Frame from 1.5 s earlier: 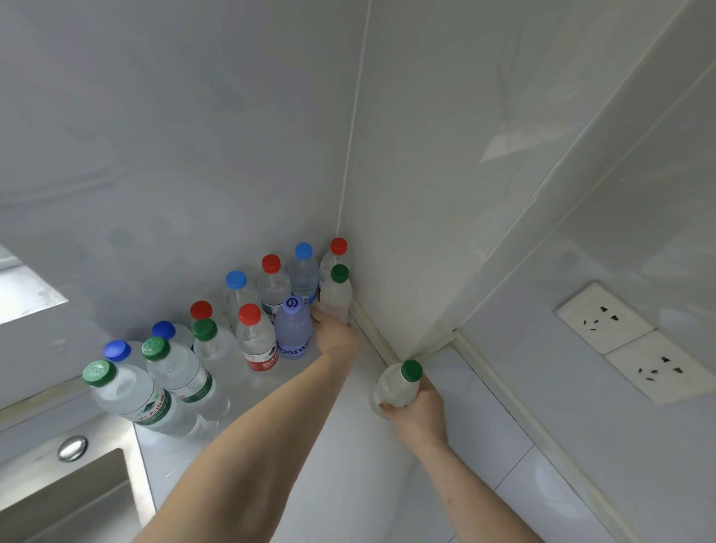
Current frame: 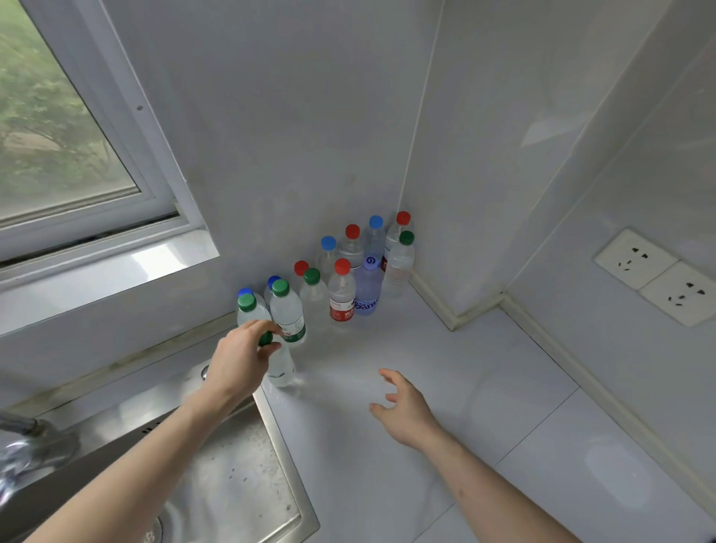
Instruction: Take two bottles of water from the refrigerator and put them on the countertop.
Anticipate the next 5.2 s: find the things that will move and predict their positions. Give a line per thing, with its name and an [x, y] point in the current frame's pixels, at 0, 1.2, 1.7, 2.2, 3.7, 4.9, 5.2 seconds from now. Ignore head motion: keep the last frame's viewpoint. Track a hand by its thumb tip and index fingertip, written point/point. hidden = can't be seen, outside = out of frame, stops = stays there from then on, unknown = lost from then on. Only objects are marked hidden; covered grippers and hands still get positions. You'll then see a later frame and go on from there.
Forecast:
clear bottle with green cap: [276, 360] [280, 388] hidden hidden hidden hidden hidden
left hand: [275, 344]/[279, 334] [470, 495]/[485, 464] unknown
right hand: [371, 402]/[380, 369] outside/[553, 495] unknown

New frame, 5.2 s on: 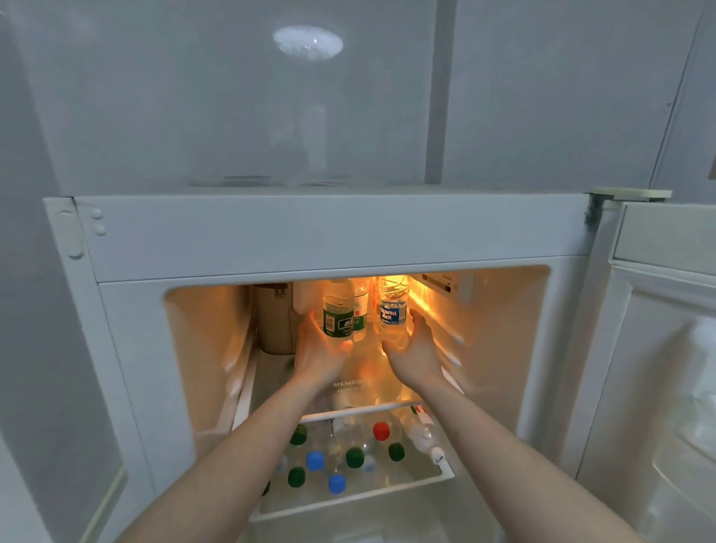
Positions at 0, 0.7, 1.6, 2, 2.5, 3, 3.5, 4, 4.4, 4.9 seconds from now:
green-label bottle with white and green cap: [338, 313] [340, 305] [327, 357] [258, 445] outside hidden hidden hidden hidden hidden
blue-label bottle with white cap: [392, 310] [394, 302] [387, 349] [378, 407] outside hidden hidden hidden hidden hidden
left hand: [354, 343]/[323, 313] [355, 316]/[327, 294] [347, 380]/[323, 335] [288, 486]/[257, 415] outside unknown
right hand: [384, 337]/[403, 309] [380, 311]/[405, 297] [364, 370]/[383, 337] [344, 441]/[369, 394] outside unknown

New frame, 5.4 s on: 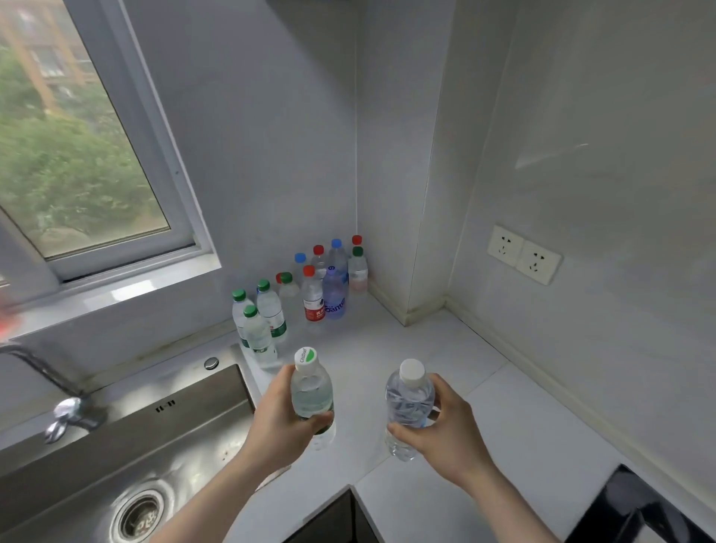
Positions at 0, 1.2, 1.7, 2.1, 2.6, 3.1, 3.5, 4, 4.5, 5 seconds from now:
green-label bottle with white and green cap: [312, 394] [302, 335] [298, 336] [285, 331] [280, 328] stops
blue-label bottle with white cap: [408, 408] [346, 336] [350, 339] [341, 333] [317, 311] [301, 311] stops
left hand: [330, 417]/[315, 380] [304, 331]/[291, 299] [300, 310]/[292, 296] [282, 305]/[279, 292] [279, 300]/[281, 291] [273, 301]/[276, 293] [272, 301]/[276, 290] [260, 312]/[264, 292] [317, 340]/[327, 324] [457, 500]/[487, 484]
right hand: [392, 428]/[404, 393] [336, 347]/[346, 323] [339, 349]/[348, 328] [331, 344]/[339, 324] [307, 320]/[320, 303] [292, 318]/[304, 302] [288, 319]/[303, 302] [303, 329]/[315, 304] [355, 362]/[370, 331] outside/[565, 538]

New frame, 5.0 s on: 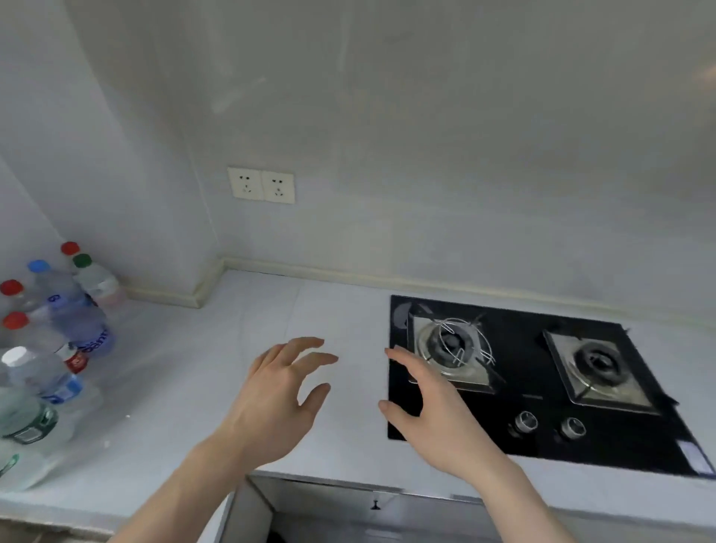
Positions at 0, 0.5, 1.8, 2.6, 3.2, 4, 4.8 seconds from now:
left hand: [324, 384]/[336, 357] outside/[686, 504] unknown
right hand: [383, 398]/[388, 345] outside unknown

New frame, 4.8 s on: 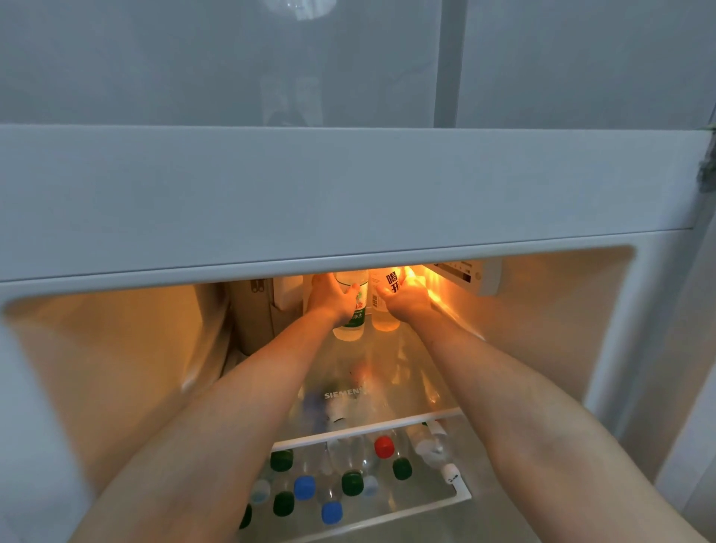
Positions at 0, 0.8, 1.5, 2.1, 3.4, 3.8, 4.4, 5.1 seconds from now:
green-capped bottle with white and green label: [351, 303] [348, 306] [337, 348] [319, 381] hidden hidden hidden hidden
amber bottle with white cap: [386, 293] [381, 298] [398, 322] [420, 362] hidden hidden hidden hidden
left hand: [357, 285]/[335, 270] [359, 293]/[329, 278] [358, 358]/[322, 316] [350, 388]/[302, 342] unknown
right hand: [373, 282]/[395, 276] [369, 303]/[388, 290] [377, 348]/[407, 327] [387, 385]/[426, 345] unknown

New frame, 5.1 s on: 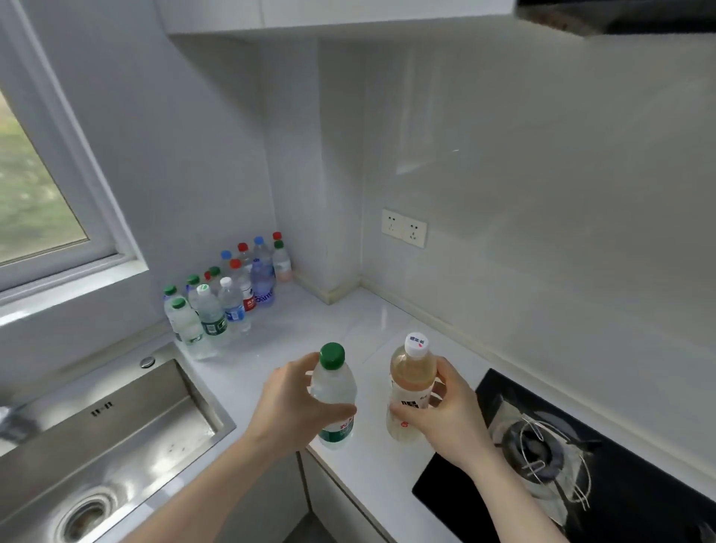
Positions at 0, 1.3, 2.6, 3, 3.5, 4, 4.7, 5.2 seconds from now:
green-capped bottle with white and green label: [332, 394] [263, 327] [258, 318] [258, 293] [250, 290] stops
amber bottle with white cap: [411, 387] [309, 317] [293, 318] [294, 319] [294, 319] [293, 314] [271, 282] [265, 281]
left hand: [355, 412]/[337, 368] [276, 330]/[264, 306] [260, 304]/[265, 295] [256, 282]/[259, 277] [243, 278]/[245, 277] [240, 272]/[244, 272] stops
right hand: [396, 411]/[410, 374] [303, 331]/[309, 311] [290, 316]/[295, 306] [293, 316]/[295, 307] [293, 317]/[294, 305] [288, 309]/[292, 300] [269, 278]/[272, 274] [263, 280]/[265, 270]

